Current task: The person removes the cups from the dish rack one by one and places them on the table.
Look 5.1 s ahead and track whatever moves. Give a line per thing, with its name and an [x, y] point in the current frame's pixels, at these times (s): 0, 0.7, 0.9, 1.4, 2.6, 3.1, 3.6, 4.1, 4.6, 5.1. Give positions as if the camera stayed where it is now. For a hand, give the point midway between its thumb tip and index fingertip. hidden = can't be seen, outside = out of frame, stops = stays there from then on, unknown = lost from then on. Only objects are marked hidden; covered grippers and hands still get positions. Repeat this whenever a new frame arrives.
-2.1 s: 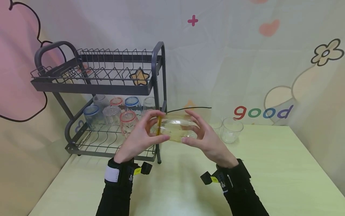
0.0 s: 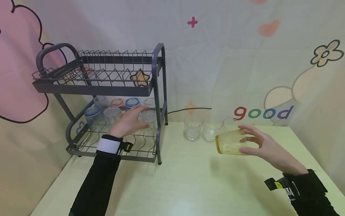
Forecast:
yellow translucent cup: [232, 143] [260, 136] [259, 135] [252, 133] stops
clear faceted cup: [150, 121] [150, 121] [150, 121] [150, 121] [151, 121] [149, 122] [147, 125] [140, 129] [148, 137] [165, 138]
left hand: [153, 115] [157, 115] [158, 115] [160, 118] [159, 119] [156, 120] [152, 122] [143, 124] [146, 129] [159, 131]
right hand: [238, 134] [256, 129] [253, 128] [246, 127] [243, 127] [243, 118] [235, 121] [223, 128] [202, 137] [188, 141]

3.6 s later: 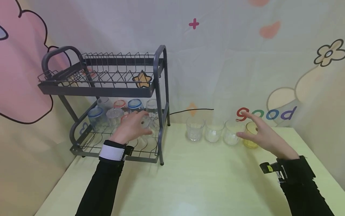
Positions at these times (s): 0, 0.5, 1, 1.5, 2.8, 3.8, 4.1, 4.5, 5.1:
clear faceted cup: [149, 125] [142, 129] [150, 138] [166, 139] [187, 137] [200, 138] [201, 138] [199, 140] [198, 141]
pink translucent cup: [126, 121] [126, 121] [126, 121] [126, 121] [126, 121] [126, 121] [126, 121] [126, 121] [131, 126]
left hand: [154, 122] [145, 125] [148, 129] [161, 131] [177, 132] [150, 119] [143, 115] [141, 117] [142, 121]
right hand: [237, 122] [225, 129] [203, 137] [190, 141] [198, 135] [204, 134] [204, 135] [199, 136] [198, 136]

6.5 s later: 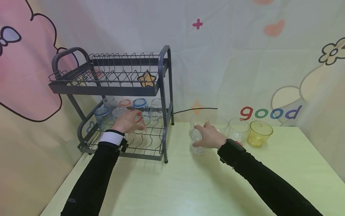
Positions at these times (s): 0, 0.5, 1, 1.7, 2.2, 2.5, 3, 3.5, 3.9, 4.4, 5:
pink translucent cup: [139, 122] [140, 123] [141, 126] [150, 131] [165, 130] [172, 129] [175, 129] [180, 127] [198, 126] [225, 130] [224, 139]
left hand: [148, 120] [147, 119] [147, 119] [149, 123] [162, 122] [169, 123] [173, 124] [175, 124] [161, 122] [143, 117] [132, 108]
right hand: [196, 134] [198, 128] [205, 123] [197, 124] [187, 125] [186, 125] [187, 125] [193, 125] [208, 120] [227, 124] [221, 133]

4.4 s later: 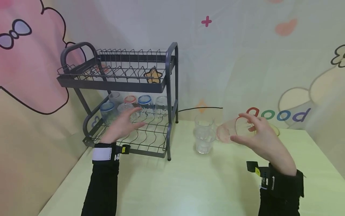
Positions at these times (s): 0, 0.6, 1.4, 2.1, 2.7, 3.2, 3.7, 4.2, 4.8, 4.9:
pink translucent cup: [233, 131] [230, 140] [224, 144] stops
clear faceted cup: [127, 112] [127, 112] [129, 112] [131, 112] [138, 115] [145, 123] [149, 125] [164, 126] [188, 126] [189, 126]
left hand: [148, 115] [137, 105] [140, 107] [140, 107] [141, 110] [145, 115] [147, 117] [159, 118] [180, 117] [181, 117]
right hand: [233, 124] [226, 133] [218, 136] [218, 135] [219, 128] [210, 128] [203, 130] [198, 130] [196, 128] [198, 126]

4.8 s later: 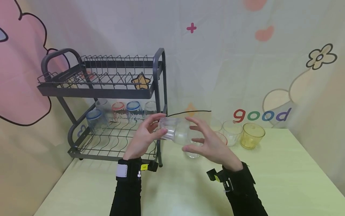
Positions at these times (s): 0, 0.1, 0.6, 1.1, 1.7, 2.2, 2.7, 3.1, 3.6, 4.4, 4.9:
clear faceted cup: [175, 130] [176, 130] [181, 126] [183, 125] [189, 124] [212, 121] [233, 130] [244, 139] [235, 147] stops
blue translucent cup: [96, 121] [96, 121] [96, 121] [96, 121] [96, 121] [96, 121] [96, 121] [100, 118] [100, 118] [102, 118] [103, 123]
left hand: [169, 122] [171, 121] [175, 120] [177, 121] [179, 122] [152, 121] [129, 121] [112, 117] [110, 118] stops
right hand: [186, 131] [187, 130] [190, 125] [192, 125] [198, 124] [218, 121] [235, 125] [239, 132] [228, 139] [226, 140] [231, 137]

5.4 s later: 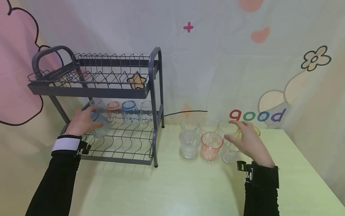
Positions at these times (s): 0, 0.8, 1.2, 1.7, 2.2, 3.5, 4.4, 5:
blue translucent cup: [101, 125] [130, 129] [140, 131] [163, 131] [174, 128] [223, 124] [265, 144] [256, 152]
left hand: [107, 116] [129, 121] [137, 125] [158, 125] [168, 124] [157, 120] [150, 109] [152, 105]
right hand: [226, 128] [212, 124] [202, 126] [193, 128] [189, 125] [232, 120] [261, 134] [252, 143]

